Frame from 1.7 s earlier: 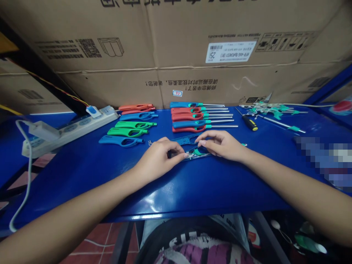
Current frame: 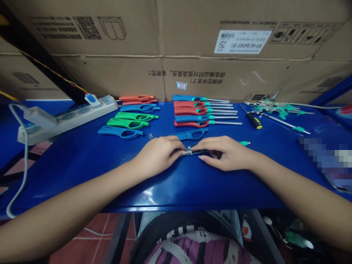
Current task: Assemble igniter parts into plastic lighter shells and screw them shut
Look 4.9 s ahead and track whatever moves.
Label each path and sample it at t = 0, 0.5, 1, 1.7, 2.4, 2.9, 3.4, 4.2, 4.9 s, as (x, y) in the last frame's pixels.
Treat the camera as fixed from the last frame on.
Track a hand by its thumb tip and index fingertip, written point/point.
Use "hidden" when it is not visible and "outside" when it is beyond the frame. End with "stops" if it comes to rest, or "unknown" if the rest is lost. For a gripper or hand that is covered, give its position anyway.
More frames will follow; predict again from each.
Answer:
blue lighter body with igniter and metal tube: (195, 152) (195, 150) (198, 149) (199, 149) (203, 149) (199, 150) (199, 150) (196, 152) (196, 149)
blue lighter shell cover half: (190, 135) (190, 135) (190, 135) (190, 135) (190, 135) (197, 135) (197, 136) (195, 148) (196, 146)
left hand: (183, 152)/(186, 153) (185, 154)/(186, 153) (190, 160)/(198, 153) (187, 156)/(198, 153) (189, 156)/(198, 154) (183, 142)/(189, 136) (184, 145)/(188, 135) (183, 156)/(187, 148) (186, 154)/(188, 146)
right hand: (203, 159)/(191, 152) (204, 152)/(202, 151) (205, 150)/(202, 151) (207, 150)/(204, 152) (214, 137)/(202, 137) (210, 141)/(210, 140) (210, 134)/(205, 130) (205, 154)/(197, 143) (203, 152)/(198, 144)

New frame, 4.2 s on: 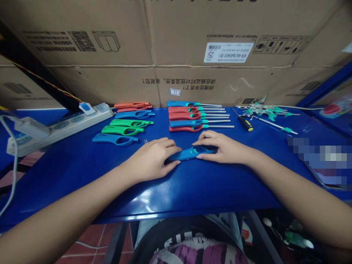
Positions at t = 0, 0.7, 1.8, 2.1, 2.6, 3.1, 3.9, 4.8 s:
blue lighter body with igniter and metal tube: (191, 156) (191, 153) (190, 152) (190, 153) (190, 147) (184, 146) (183, 155) (188, 154)
blue lighter shell cover half: (188, 153) (189, 151) (188, 150) (189, 151) (189, 146) (183, 145) (182, 153) (187, 154)
left hand: (178, 161)/(182, 153) (181, 159)/(182, 150) (186, 158)/(181, 156) (185, 160)/(185, 154) (182, 154)/(183, 147) (180, 153)/(179, 145) (188, 155)/(179, 170) (185, 162)/(186, 150)
right hand: (199, 158)/(191, 147) (197, 156)/(193, 148) (200, 154)/(194, 151) (195, 157)/(192, 153) (204, 147)/(204, 145) (204, 144)/(203, 133) (199, 153)/(194, 152) (198, 154)/(199, 152)

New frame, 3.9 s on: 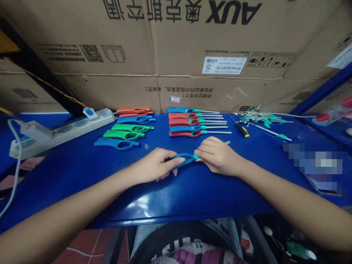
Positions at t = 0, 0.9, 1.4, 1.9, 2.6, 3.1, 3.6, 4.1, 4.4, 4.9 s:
blue lighter body with igniter and metal tube: (183, 159) (187, 159) (194, 157) (197, 161) (187, 166) (187, 165) (188, 165) (198, 163) (200, 162) (200, 162)
blue lighter shell cover half: (181, 158) (186, 158) (191, 157) (193, 161) (187, 166) (187, 166) (188, 164) (195, 163) (198, 162) (198, 162)
black and yellow screwdriver: (241, 128) (241, 128) (241, 128) (211, 135) (152, 150) (151, 149) (152, 144) (201, 125) (207, 127) (208, 129)
left hand: (187, 159)/(178, 174) (184, 167)/(185, 155) (179, 163)/(181, 152) (179, 167)/(185, 157) (182, 174)/(186, 164) (182, 173)/(185, 164) (182, 173)/(184, 166) (188, 172)/(191, 155) (187, 159)/(186, 149) (186, 159)/(188, 158)
right hand: (198, 158)/(193, 157) (196, 158)/(198, 157) (215, 143)/(219, 140) unknown

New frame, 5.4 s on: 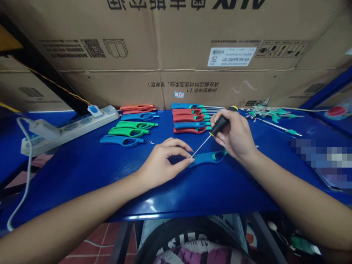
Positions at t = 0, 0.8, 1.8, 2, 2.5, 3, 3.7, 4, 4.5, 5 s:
blue lighter body with igniter and metal tube: (208, 158) (204, 158) (199, 159) (199, 160) (199, 160) (199, 160) (199, 159) (199, 159) (201, 159) (203, 159)
blue lighter shell cover half: (205, 158) (203, 158) (198, 159) (198, 159) (198, 159) (198, 159) (198, 159) (198, 159) (200, 159) (201, 159)
black and yellow screwdriver: (218, 127) (215, 131) (212, 136) (212, 136) (213, 137) (213, 139) (212, 140) (211, 140) (205, 134) (206, 136)
left hand: (193, 160)/(194, 161) (197, 171)/(200, 165) (193, 168)/(197, 155) stops
right hand: (220, 106)/(217, 122) (204, 139)/(210, 109) (200, 144)/(207, 118) (200, 144)/(208, 118) (200, 146)/(208, 120) (201, 148)/(208, 124) (200, 149)/(206, 125) (201, 149)/(206, 126) (197, 149)/(196, 116) (202, 143)/(196, 115)

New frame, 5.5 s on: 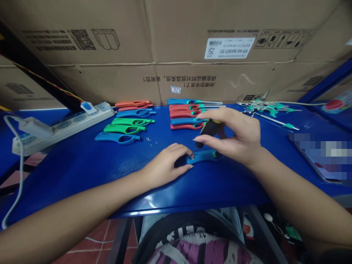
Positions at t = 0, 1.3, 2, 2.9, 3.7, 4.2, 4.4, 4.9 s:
right hand: (200, 137)/(191, 115) (206, 132)/(193, 114) (206, 133)/(189, 114) (207, 130)/(191, 113) (206, 136)/(192, 117) (201, 136)/(191, 115) (207, 129)/(192, 113) (208, 135)/(191, 120)

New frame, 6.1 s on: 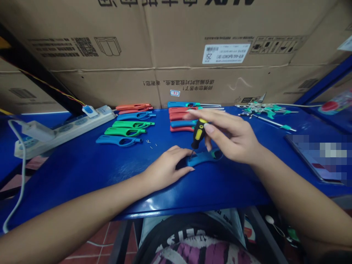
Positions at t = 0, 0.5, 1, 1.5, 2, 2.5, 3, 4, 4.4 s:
blue lighter body with igniter and metal tube: (202, 157) (203, 157) (203, 157) (201, 158) (202, 157) (202, 157) (202, 157) (198, 155) (196, 144)
blue lighter shell cover half: (201, 157) (201, 157) (201, 157) (200, 158) (201, 157) (201, 157) (201, 157) (194, 155) (193, 144)
black and yellow screwdriver: (199, 133) (202, 136) (205, 136) (199, 134) (207, 135) (202, 135) (202, 136) (257, 89) (259, 105)
left hand: (194, 170)/(195, 158) (195, 170)/(195, 158) (195, 169)/(196, 159) (195, 170)/(197, 158) (195, 169)/(197, 158) (195, 169)/(197, 159) (195, 170)/(196, 160) (184, 166)/(190, 150) (181, 150)/(186, 141)
right hand: (205, 132)/(190, 119) (200, 138)/(190, 121) (202, 136)/(191, 126) (203, 136)/(186, 120) (200, 138)/(192, 121) (209, 131)/(192, 122) (198, 137)/(189, 125) (257, 87)/(252, 77) (253, 106)/(250, 103)

